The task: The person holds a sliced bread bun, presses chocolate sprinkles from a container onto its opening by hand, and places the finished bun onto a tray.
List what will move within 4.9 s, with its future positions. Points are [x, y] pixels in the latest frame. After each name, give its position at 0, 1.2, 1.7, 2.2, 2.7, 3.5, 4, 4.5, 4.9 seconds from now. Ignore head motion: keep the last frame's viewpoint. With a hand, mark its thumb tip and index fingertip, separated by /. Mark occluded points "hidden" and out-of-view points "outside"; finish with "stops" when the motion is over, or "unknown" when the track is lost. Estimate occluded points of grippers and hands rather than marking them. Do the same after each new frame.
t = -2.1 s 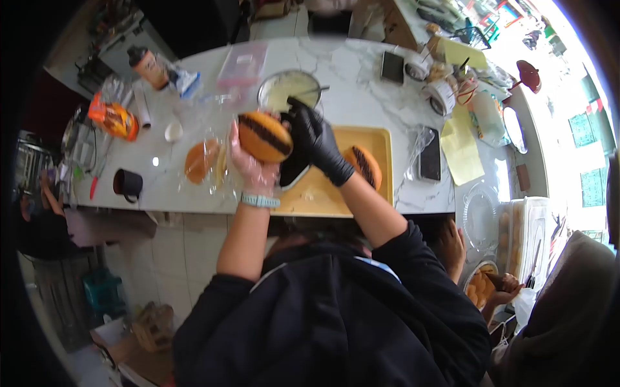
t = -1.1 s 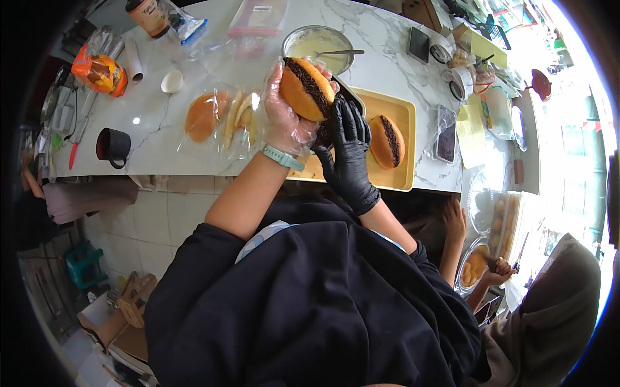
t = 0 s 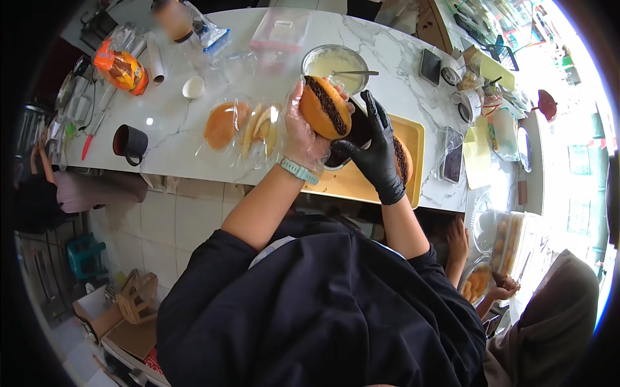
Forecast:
right hand: [331, 144]/[363, 96] [323, 151]/[330, 106] [358, 118]/[349, 99] [352, 139]/[339, 101] [330, 151]/[325, 116] [330, 140]/[328, 130] [348, 157]/[344, 132] [318, 145]/[327, 100] [332, 128]/[334, 89]

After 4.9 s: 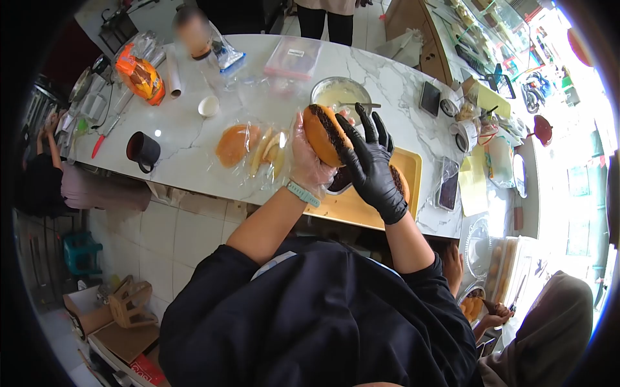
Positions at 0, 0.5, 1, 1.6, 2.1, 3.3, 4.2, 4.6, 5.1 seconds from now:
sliced bun with chocolate sprinkles: [326, 134] [329, 136] [328, 137] [336, 141] [335, 141] [333, 142] [325, 137] [328, 136] [336, 144]
left hand: [298, 115]/[332, 106] [306, 114]/[331, 107] [307, 109]/[335, 102] [313, 112]/[344, 109] [319, 110]/[353, 107] [318, 108]/[348, 105] [294, 117]/[325, 105] [298, 116]/[326, 107] [312, 120]/[342, 112]
right hand: [336, 155]/[339, 120] [345, 137]/[343, 130] [323, 135]/[324, 110] [332, 118]/[333, 98] [331, 135]/[333, 107] [325, 149]/[335, 112] [360, 155]/[358, 152] [362, 157]/[356, 151] [344, 164]/[347, 135]

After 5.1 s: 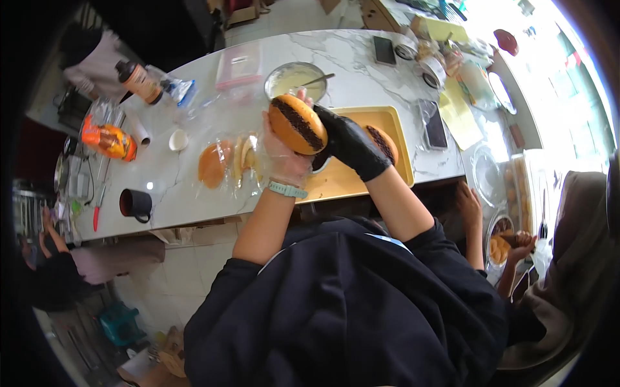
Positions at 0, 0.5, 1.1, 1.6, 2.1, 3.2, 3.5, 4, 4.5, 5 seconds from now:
sliced bun with chocolate sprinkles: [297, 125] [335, 120] [363, 166] [357, 166] [358, 163] [357, 149] stops
square metal container of chocolate sprinkles: [312, 147] [312, 147] [312, 147] [312, 147] [307, 129] [235, 130] [168, 167] [165, 213] [166, 196] [168, 189]
left hand: [266, 112]/[291, 93] [294, 103]/[321, 96] [202, 157]/[220, 138] [224, 154]/[238, 144] [271, 150]/[273, 152] [209, 155]/[208, 154] [151, 200]/[152, 195] [158, 241]/[159, 238] [161, 220]/[164, 221] [165, 211]/[168, 213]
right hand: [310, 140]/[304, 112] [341, 142]/[342, 111] [364, 186]/[369, 162] [357, 182]/[360, 162] [372, 171]/[362, 165] [395, 173]/[382, 174] [339, 174]/[325, 186] [299, 191]/[294, 193] [312, 175]/[308, 177] [246, 156]/[237, 148]

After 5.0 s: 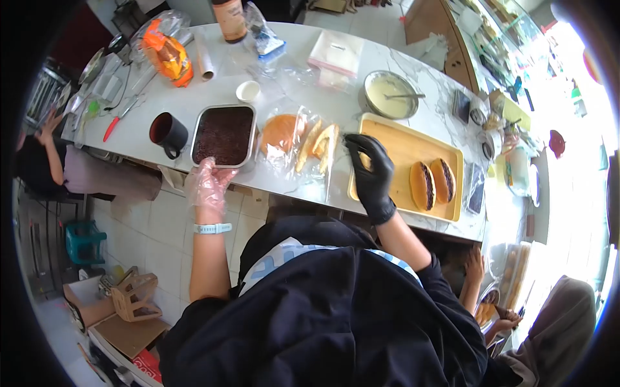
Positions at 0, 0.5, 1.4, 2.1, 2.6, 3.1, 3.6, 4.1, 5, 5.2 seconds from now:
left hand: [212, 158]/[213, 161] [212, 191]/[220, 192] [330, 140]/[348, 142] [426, 139]/[436, 164] [429, 145]/[435, 169] [422, 135]/[436, 153] [415, 138]/[424, 143] [415, 138]/[424, 143] [436, 173]/[436, 167] [435, 176]/[437, 170]
right hand: [350, 149]/[349, 138] [218, 132]/[217, 136] [445, 177]/[442, 174] [429, 171]/[430, 173] [437, 186]/[435, 181] [438, 185]/[435, 180] [436, 180]/[435, 166] [424, 179]/[426, 163] [431, 211]/[441, 188] [427, 211]/[435, 187]

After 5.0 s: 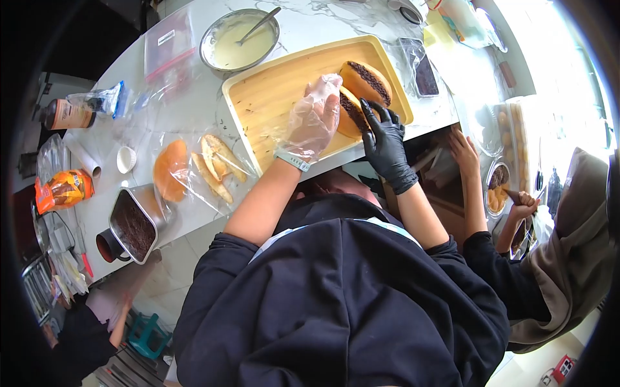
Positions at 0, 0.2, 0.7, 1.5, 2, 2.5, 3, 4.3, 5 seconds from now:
left hand: [337, 97]/[339, 83] [342, 99]/[344, 85] [354, 129]/[355, 103] [361, 138]/[366, 110] [359, 138]/[365, 113] [356, 142]/[365, 116] [350, 140]/[371, 121] [351, 150]/[362, 133] [322, 117]/[328, 81]
right hand: [367, 135]/[362, 102] [362, 139]/[354, 106] [377, 126]/[376, 101] [398, 113]/[399, 96] [407, 108]/[408, 91] [391, 123]/[389, 107] [400, 122]/[402, 109] [384, 130]/[377, 121] [377, 135]/[368, 127]

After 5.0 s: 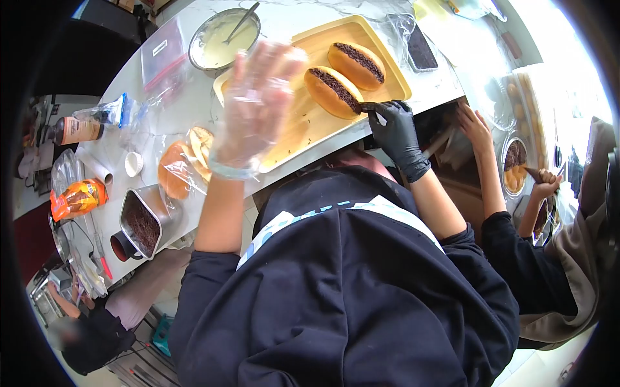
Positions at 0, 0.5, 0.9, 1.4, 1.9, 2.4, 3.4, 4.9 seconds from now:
left hand: [294, 96]/[297, 60] [118, 194]/[128, 157] [170, 183]/[192, 155] [158, 222]/[177, 183] [158, 214]/[182, 180] [100, 263]/[100, 242] [122, 263]/[120, 241] [88, 281]/[83, 264]
right hand: [371, 114]/[361, 106] [334, 92]/[332, 76] [280, 115]/[273, 90] [219, 105]/[220, 98] [197, 209]/[183, 209] [174, 190]/[157, 169] [238, 3]/[234, 10] [247, 30]/[260, 21]

